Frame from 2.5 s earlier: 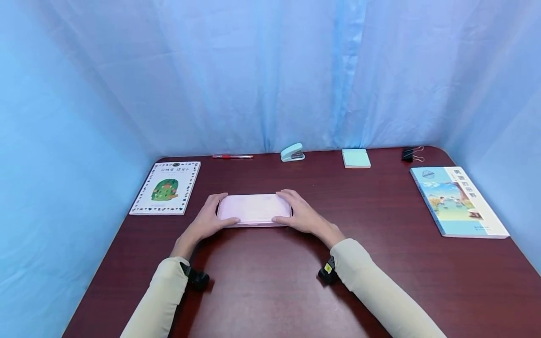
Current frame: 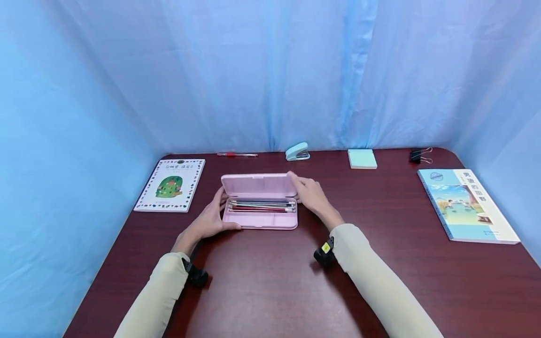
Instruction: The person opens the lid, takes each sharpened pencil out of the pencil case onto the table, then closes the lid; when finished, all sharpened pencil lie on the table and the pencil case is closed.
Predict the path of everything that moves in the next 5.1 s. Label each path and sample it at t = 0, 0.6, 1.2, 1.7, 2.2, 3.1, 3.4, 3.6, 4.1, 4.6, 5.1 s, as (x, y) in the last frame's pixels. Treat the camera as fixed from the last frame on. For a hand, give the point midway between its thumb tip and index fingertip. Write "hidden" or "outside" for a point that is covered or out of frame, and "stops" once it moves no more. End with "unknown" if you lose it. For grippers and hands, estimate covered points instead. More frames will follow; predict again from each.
red and black pencil: (259, 210) (259, 210) (259, 211) (259, 211) (293, 201) (349, 193) (349, 195) stops
right hand: (293, 179) (286, 195) (283, 208) (282, 211) (317, 201) (368, 193) (365, 191) (347, 187) (283, 205) stops

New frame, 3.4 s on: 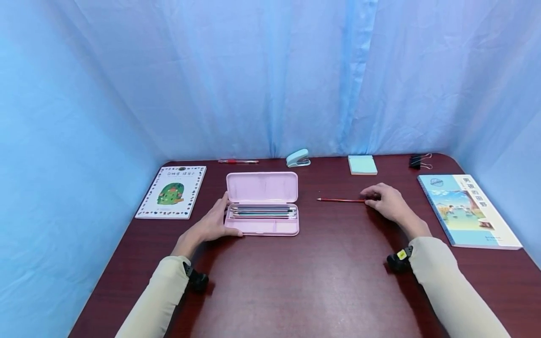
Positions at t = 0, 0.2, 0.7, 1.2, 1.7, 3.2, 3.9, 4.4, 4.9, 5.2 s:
dark blue striped pencil: hidden hidden hidden (258, 215) (256, 216) (347, 212) (351, 211) stops
right hand: (365, 196) (348, 192) (284, 211) (282, 210) (283, 214) (369, 210) (371, 207) (321, 201) (282, 216) (284, 216)

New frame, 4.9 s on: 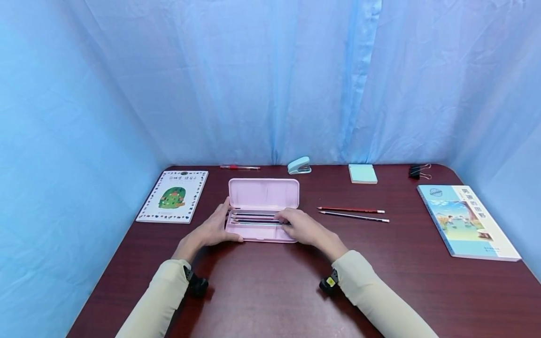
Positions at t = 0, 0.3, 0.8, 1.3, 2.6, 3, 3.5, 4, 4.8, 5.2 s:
green striped pencil: (262, 223) (263, 222) (280, 214) (342, 220) (354, 225) stops
red striped pencil: hidden hidden hidden (263, 224) (263, 224) (263, 224) (261, 222) (261, 223) (294, 217) (337, 225)
right hand: (283, 221) (285, 222) (303, 215) (358, 220) (350, 212) (295, 217) (280, 219) (283, 222) (312, 216) (357, 225)

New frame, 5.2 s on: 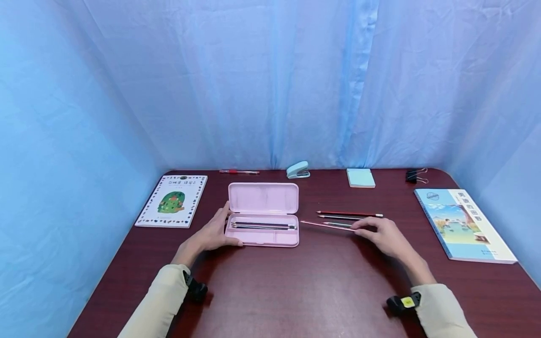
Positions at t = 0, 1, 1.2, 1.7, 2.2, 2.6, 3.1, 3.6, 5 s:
red striped pencil: (336, 227) (362, 235) (361, 234) (368, 235) stops
black striped pencil: hidden hidden hidden hidden (262, 226) (262, 227) (263, 227) (310, 223) (363, 242)
right hand: (356, 228) (381, 234) (382, 233) (338, 218) (286, 225) (285, 229) (285, 227) (325, 223) (377, 238)

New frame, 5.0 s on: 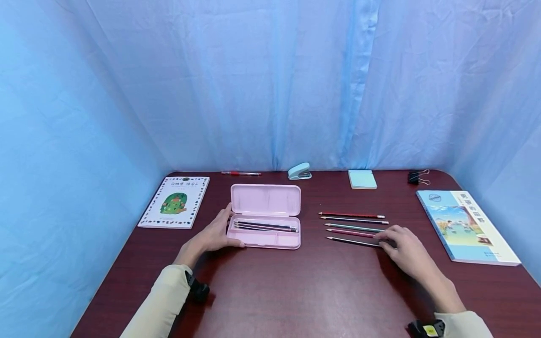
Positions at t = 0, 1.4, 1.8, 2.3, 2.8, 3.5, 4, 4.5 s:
blue striped pencil: (265, 225) (264, 228) (266, 229) (284, 223) (347, 235) (369, 254) stops
right hand: (379, 239) (280, 228) (282, 230) (299, 224) (362, 236) (386, 253) (373, 240) (301, 226)

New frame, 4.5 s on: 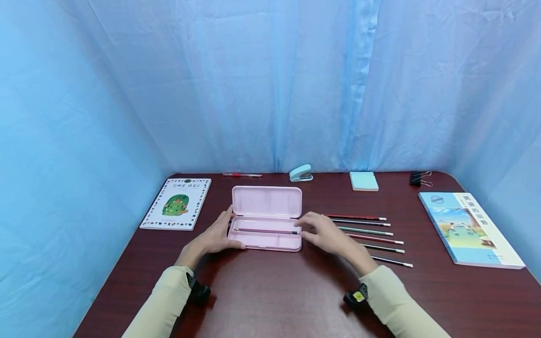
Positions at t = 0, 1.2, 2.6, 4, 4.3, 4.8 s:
pink and black pencil: (266, 231) (267, 228) (368, 265) (370, 269) stops
right hand: (302, 228) (284, 229) (388, 264) (338, 240) (299, 228) (281, 230)

